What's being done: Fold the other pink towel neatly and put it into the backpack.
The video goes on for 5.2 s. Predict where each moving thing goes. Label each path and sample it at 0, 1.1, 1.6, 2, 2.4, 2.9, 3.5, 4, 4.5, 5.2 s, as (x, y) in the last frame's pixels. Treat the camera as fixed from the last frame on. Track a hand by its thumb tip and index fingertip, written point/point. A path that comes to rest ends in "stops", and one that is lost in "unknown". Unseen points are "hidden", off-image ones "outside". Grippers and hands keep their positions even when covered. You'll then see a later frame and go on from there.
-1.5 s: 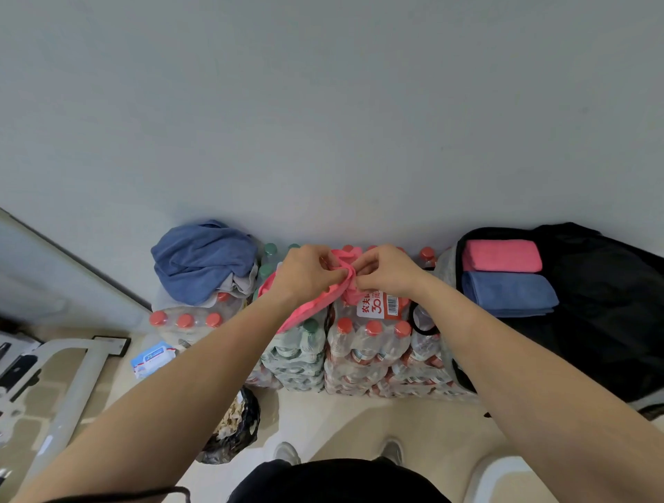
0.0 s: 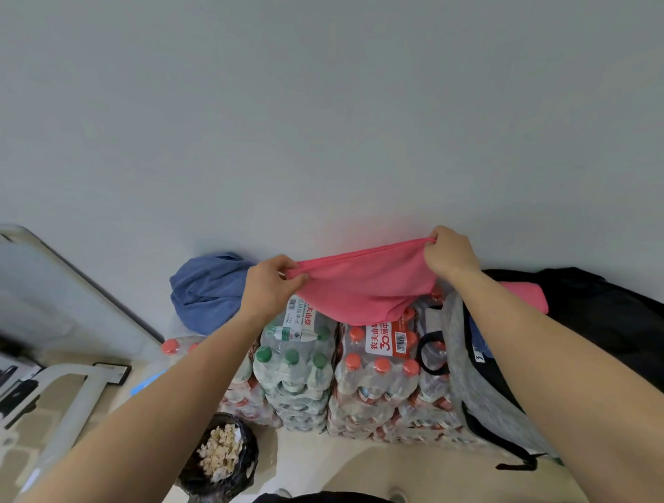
pink towel: (361, 280) (339, 318) (342, 307) (337, 315) (338, 318) (336, 322) (335, 326) (326, 325) (329, 321) (337, 312)
left hand: (305, 275)/(299, 273) (266, 242)/(260, 251) (282, 247)/(283, 251) (281, 266)/(282, 283) (284, 324)/(288, 318) (275, 337)/(284, 333) (322, 323)/(309, 297) (282, 317)/(267, 300) (283, 309)/(275, 311) (324, 273)/(321, 270)
right hand: (432, 243)/(428, 245) (397, 246)/(394, 255) (402, 249)/(398, 253) (393, 267)/(393, 288) (394, 334)/(390, 319) (393, 339)/(384, 332) (347, 318)/(358, 291) (362, 317)/(368, 292) (334, 336)/(339, 301) (345, 319)/(355, 293)

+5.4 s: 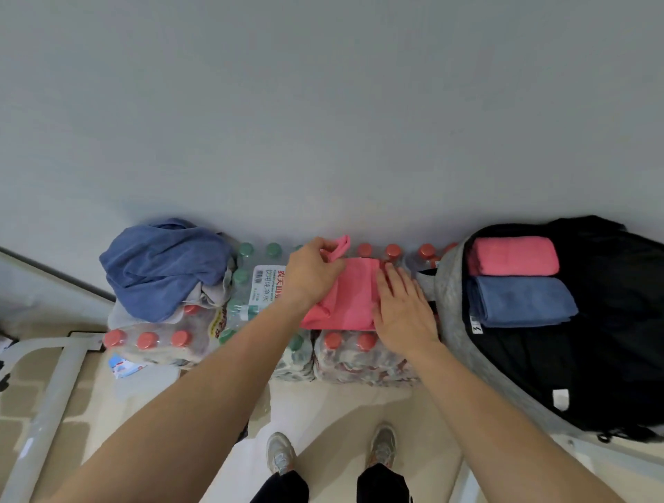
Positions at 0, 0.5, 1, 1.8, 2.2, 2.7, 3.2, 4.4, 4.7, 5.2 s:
pink towel: (351, 292) (335, 280) (348, 292) (349, 298) (344, 298) (351, 298) (350, 293) (350, 307) (345, 310) (356, 309)
left hand: (340, 259)/(339, 248) (381, 285)/(373, 286) (340, 290)/(334, 261) (328, 278)/(312, 259) (331, 274)/(328, 248) (343, 279)/(333, 263) (321, 271)/(316, 257) (332, 327)/(332, 314) (335, 303)/(325, 314) (339, 293)/(336, 279)
right hand: (375, 299)/(383, 268) (394, 306)/(389, 275) (352, 292)/(365, 260) (362, 279)/(366, 253) (352, 277)/(343, 261) (359, 293)/(360, 278) (382, 282)/(381, 273) (362, 300)/(377, 304) (359, 312)/(346, 284) (360, 286)/(361, 281)

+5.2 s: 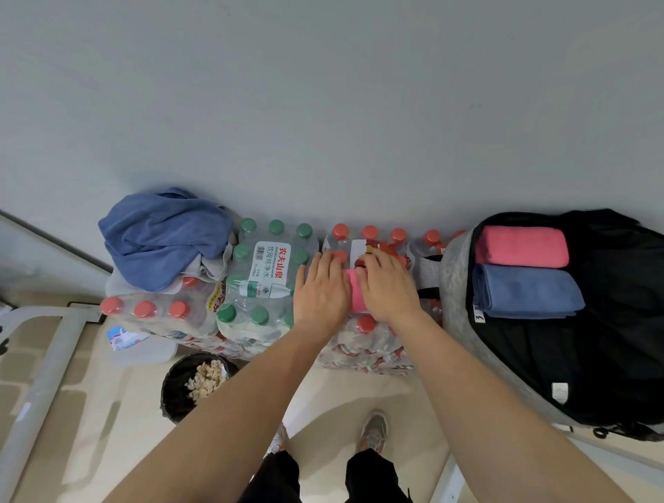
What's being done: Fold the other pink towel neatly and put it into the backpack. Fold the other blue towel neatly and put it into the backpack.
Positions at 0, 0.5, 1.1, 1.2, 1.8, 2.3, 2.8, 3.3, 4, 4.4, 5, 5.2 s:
pink towel: (356, 290) (356, 291) (354, 278) (355, 277) (490, 297) (536, 345) (530, 339) (526, 336) (525, 329) stops
left hand: (340, 273)/(337, 260) (342, 274)/(339, 256) (349, 258)/(329, 255) (349, 257)/(326, 256) (473, 297)/(464, 270) (519, 341)/(518, 320) (520, 324)/(517, 302) (503, 331)/(489, 311) (477, 344)/(470, 324) (459, 302)/(460, 287) (168, 278)/(165, 269) (129, 272)/(121, 248)
right hand: (362, 268)/(363, 263) (362, 274)/(364, 262) (360, 265)/(367, 256) (363, 265)/(371, 253) (511, 285)/(537, 266) (562, 346)/(573, 335) (565, 321)/(558, 304) (511, 312)/(522, 274) (491, 300)/(512, 259) (486, 267)/(510, 232) (208, 263)/(218, 228) (183, 257)/(190, 217)

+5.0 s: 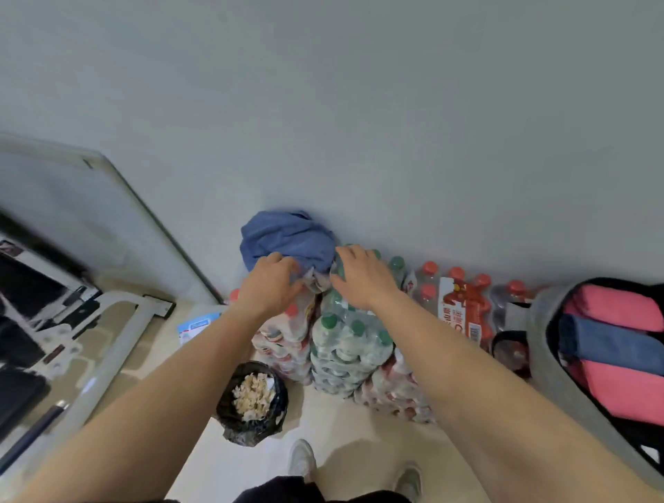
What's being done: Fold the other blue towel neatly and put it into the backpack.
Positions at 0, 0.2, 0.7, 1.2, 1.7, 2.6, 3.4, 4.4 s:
blue towel: (288, 241) (287, 246) (288, 252) (315, 203) (411, 176) (401, 287) (437, 267) (428, 290)
left hand: (299, 279)/(293, 272) (264, 270)/(260, 250) (257, 241)/(256, 237) (295, 163)/(293, 140) (444, 127)/(429, 135) (428, 269)/(415, 265) (412, 257)/(401, 269) (436, 261)/(439, 244)
right hand: (333, 273)/(340, 247) (306, 265)/(314, 235) (302, 231)/(304, 229) (323, 118)/(323, 123) (525, 53)/(508, 59) (437, 262)/(426, 251) (501, 208)/(504, 216) (458, 269)/(443, 244)

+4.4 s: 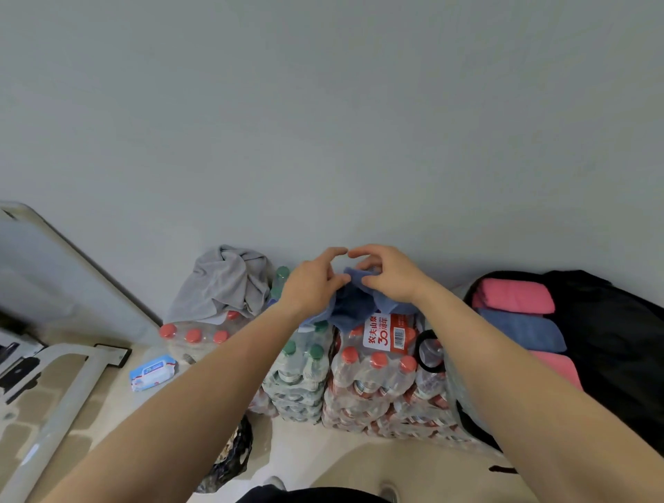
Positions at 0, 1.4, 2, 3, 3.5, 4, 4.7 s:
blue towel: (356, 302) (370, 286) (374, 286) (379, 275) (389, 286) (391, 277) (366, 281)
left hand: (344, 274)/(347, 258) (352, 311)/(350, 308) (364, 304)/(360, 309) (351, 302)/(331, 314) (376, 265)/(371, 260) (352, 251)/(350, 254) (264, 282)/(270, 279)
right hand: (363, 279)/(350, 258) (359, 307)/(363, 306) (369, 311)/(366, 306) (394, 203)/(388, 205) (398, 221)/(392, 221) (421, 208)/(415, 210) (426, 214)/(419, 215)

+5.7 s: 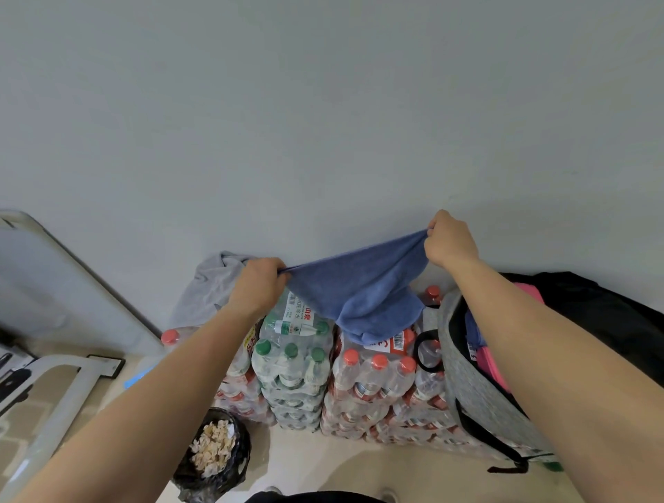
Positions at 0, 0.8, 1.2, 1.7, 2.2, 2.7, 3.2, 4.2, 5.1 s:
blue towel: (365, 287) (326, 238) (328, 304) (332, 292) (327, 310) (329, 314) (328, 313) (327, 316) (317, 312)
left hand: (283, 271)/(283, 277) (229, 201)/(235, 197) (239, 222)/(243, 219) (262, 234)/(268, 231) (270, 287)/(268, 292) (266, 325)/(271, 319) (310, 308)/(312, 293) (299, 308)/(295, 295) (272, 302)/(280, 293)
right hand: (437, 235)/(435, 230) (420, 196)/(416, 196) (414, 217)/(410, 222) (403, 235)/(401, 236) (383, 289)/(392, 295) (381, 330)/(389, 315) (340, 306)/(342, 283) (344, 319)/(355, 288) (328, 333)/(331, 296)

